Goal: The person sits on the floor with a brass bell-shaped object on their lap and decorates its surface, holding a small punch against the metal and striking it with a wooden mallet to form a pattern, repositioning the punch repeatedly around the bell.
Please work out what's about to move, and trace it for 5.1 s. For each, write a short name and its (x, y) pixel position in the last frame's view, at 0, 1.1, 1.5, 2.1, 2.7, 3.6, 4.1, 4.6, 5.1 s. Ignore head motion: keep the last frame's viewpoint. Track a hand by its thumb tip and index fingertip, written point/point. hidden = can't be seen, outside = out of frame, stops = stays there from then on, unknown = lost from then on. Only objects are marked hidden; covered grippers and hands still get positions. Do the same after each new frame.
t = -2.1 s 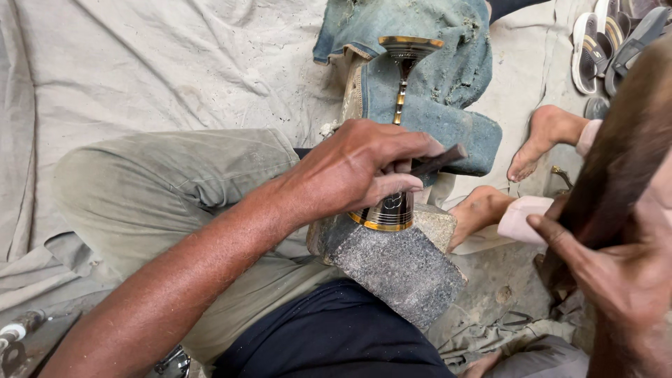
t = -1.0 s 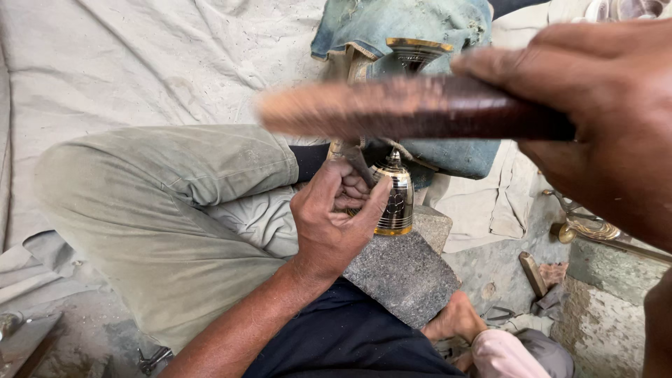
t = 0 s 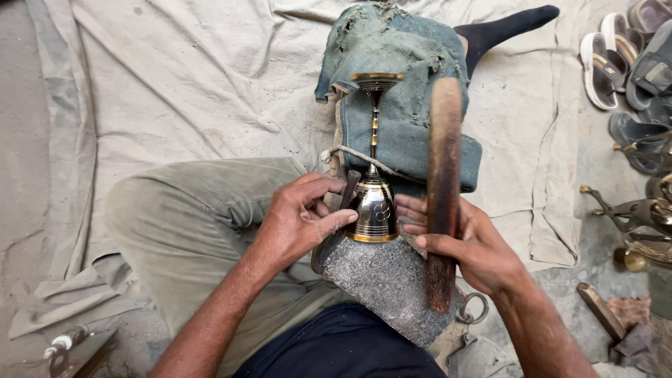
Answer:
wooden mallet stick: (443, 194) (507, 175) (521, 126) (468, 150) (400, 97) (390, 159) (442, 121) (404, 85) (441, 93)
small steel punch: (350, 191) (396, 155) (401, 158) (382, 163) (357, 175) (350, 196) (348, 164) (353, 160) (380, 161)
left hand: (351, 219)/(347, 194) (392, 185)/(398, 148) (394, 190)/(407, 149) (383, 192)/(383, 155) (373, 199)/(357, 169) (351, 214)/(345, 185) (368, 187)/(355, 168) (378, 175)/(360, 172) (394, 186)/(380, 161)
right hand: (421, 237)/(415, 192) (476, 240)/(482, 207) (504, 205)/(517, 165) (508, 182)/(488, 144) (441, 142)/(418, 91) (418, 235)/(407, 188) (453, 194)/(458, 158) (479, 130)/(466, 70) (493, 137)/(479, 92)

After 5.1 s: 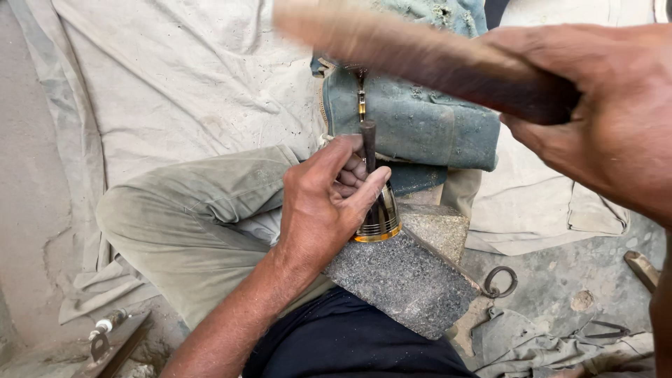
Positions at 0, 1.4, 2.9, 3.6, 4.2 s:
wooden mallet stick: (436, 61) (510, 223) (531, 159) (592, 212) (592, 66)
small steel punch: (370, 149) (434, 202) (420, 161) (408, 152) (391, 147)
bell-shaped brass goblet: (375, 210) (378, 222) (365, 214) (359, 209) (359, 208)
left hand: (387, 176)/(370, 150) (412, 227)/(425, 194) (404, 194)/(421, 148) (395, 189)/(409, 147) (383, 183)/(391, 143)
right hand: (504, 112)/(484, 56) (501, 249)/(524, 226) (518, 213)/(543, 197) (531, 230)/(559, 202) (546, 158)/(566, 123)

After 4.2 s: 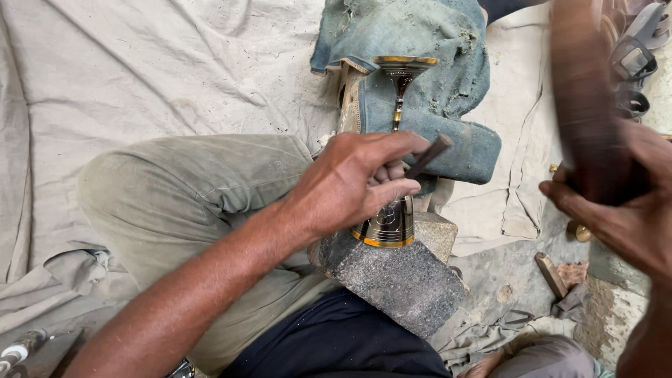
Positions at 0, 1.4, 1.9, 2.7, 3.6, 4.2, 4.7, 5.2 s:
wooden mallet stick: (588, 110) (446, 181) (575, 179) (506, 222) (571, 223) (516, 163) (447, 123) (458, 111)
small steel punch: (425, 160) (385, 200) (422, 156) (455, 197) (419, 154) (433, 164) (378, 169) (375, 165)
left hand: (413, 193)/(426, 156) (387, 230)/(384, 192) (422, 191)/(417, 157) (430, 211)/(457, 186) (416, 189)/(418, 154) (421, 195)/(435, 157) (401, 182)/(382, 174) (397, 186)/(375, 182)
right hand: (543, 181)/(560, 153) (437, 245)/(421, 193) (515, 209)/(524, 173) (481, 263)/(491, 251) (510, 263)/(517, 249) (533, 206)/(540, 174) (508, 128)/(496, 72) (534, 134)/(526, 80)

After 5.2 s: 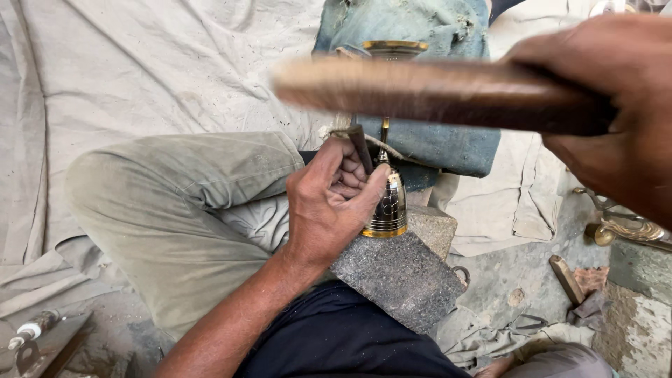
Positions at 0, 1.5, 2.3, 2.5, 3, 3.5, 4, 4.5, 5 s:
wooden mallet stick: (446, 94) (590, 239) (473, 66) (423, 87) (419, 83) (362, 72) (492, 105) (520, 177) (547, 236)
small steel punch: (362, 150) (423, 170) (374, 144) (356, 152) (343, 165) (342, 172) (387, 164) (430, 177) (445, 218)
bell-shaped brass goblet: (384, 203) (375, 213) (379, 203) (379, 202) (379, 203) (381, 204) (387, 212) (388, 219) (384, 224)
left hand: (385, 172)/(362, 167) (418, 195)/(434, 171) (384, 176)/(374, 148) (377, 176)/(363, 159) (371, 178)/(352, 181) (377, 184)/(352, 191) (400, 190)/(387, 158) (418, 205)/(423, 170) (418, 229)/(431, 209)
right hand: (525, 117)/(515, 60) (503, 244)/(517, 243) (530, 111)/(512, 59) (516, 100)/(483, 49) (505, 122)/(497, 54) (499, 133)/(464, 61) (541, 157)/(518, 104) (535, 228)/(558, 206) (507, 245)/(520, 239)

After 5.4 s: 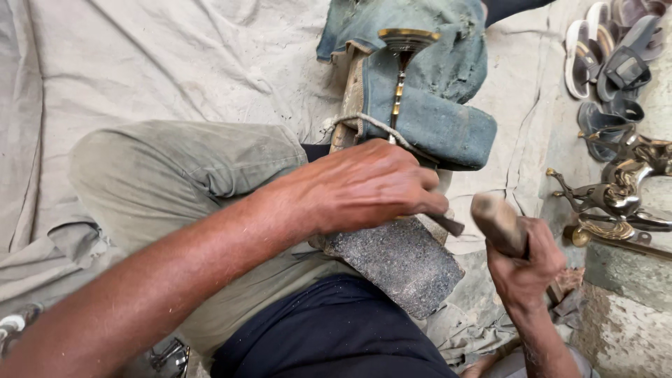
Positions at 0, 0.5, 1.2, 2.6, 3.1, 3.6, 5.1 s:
wooden mallet stick: (504, 228) (543, 130) (382, 99) (497, 212) (559, 208) (497, 231) (448, 115)
small steel punch: (443, 220) (352, 165) (364, 163) (445, 185) (445, 182) (453, 202) (362, 171)
bell-shaped brass goblet: (390, 184) (389, 184) (393, 186) (400, 207) (397, 204) (394, 204) (393, 188)
left hand: (423, 204)/(436, 210) (380, 177)/(362, 173) (392, 178)/(371, 179) (423, 210)/(437, 180) (432, 201)/(445, 174) (426, 202)/(457, 188) (391, 184)/(368, 179)
right hand: (499, 229)/(515, 226) (531, 188)/(569, 143) (505, 132)/(472, 70) (498, 237)/(516, 222) (501, 242)/(523, 219) (463, 245)/(480, 234) (508, 153)/(516, 90)

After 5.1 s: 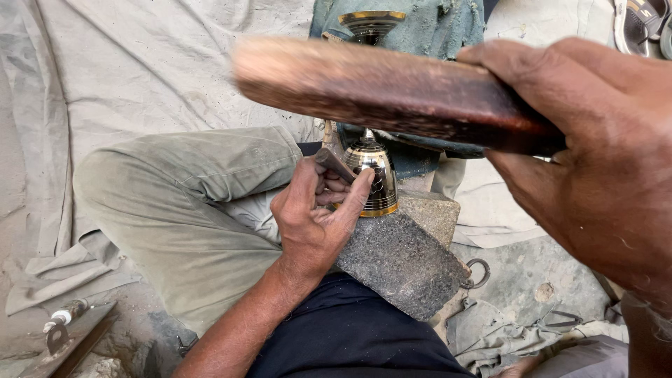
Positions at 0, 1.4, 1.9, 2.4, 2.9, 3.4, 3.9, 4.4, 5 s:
wooden mallet stick: (404, 97) (574, 191) (496, 239) (502, 206) (493, 159) (501, 125) (455, 126) (392, 152) (494, 143)
small steel punch: (336, 166) (433, 163) (443, 177) (433, 168) (414, 160) (385, 151) (337, 170) (362, 165) (394, 159)
bell-shaped brass goblet: (372, 182) (383, 201) (380, 200) (383, 199) (382, 196) (379, 191) (372, 184) (376, 191) (384, 196)
left hand: (369, 177)/(344, 174) (422, 195)/(433, 155) (414, 189)/(444, 164) (414, 193)/(433, 158) (402, 188)/(410, 150) (391, 174)/(387, 139) (371, 177)/(343, 178) (378, 182)/(355, 176) (400, 179)/(389, 151)
right hand: (483, 134)/(476, 57) (502, 217)/(518, 208) (458, 279)/(471, 241) (472, 257)/(493, 239) (509, 213)/(511, 159) (528, 202)/(535, 149) (532, 171)/(517, 92) (489, 154)/(447, 88) (537, 177)/(522, 125)

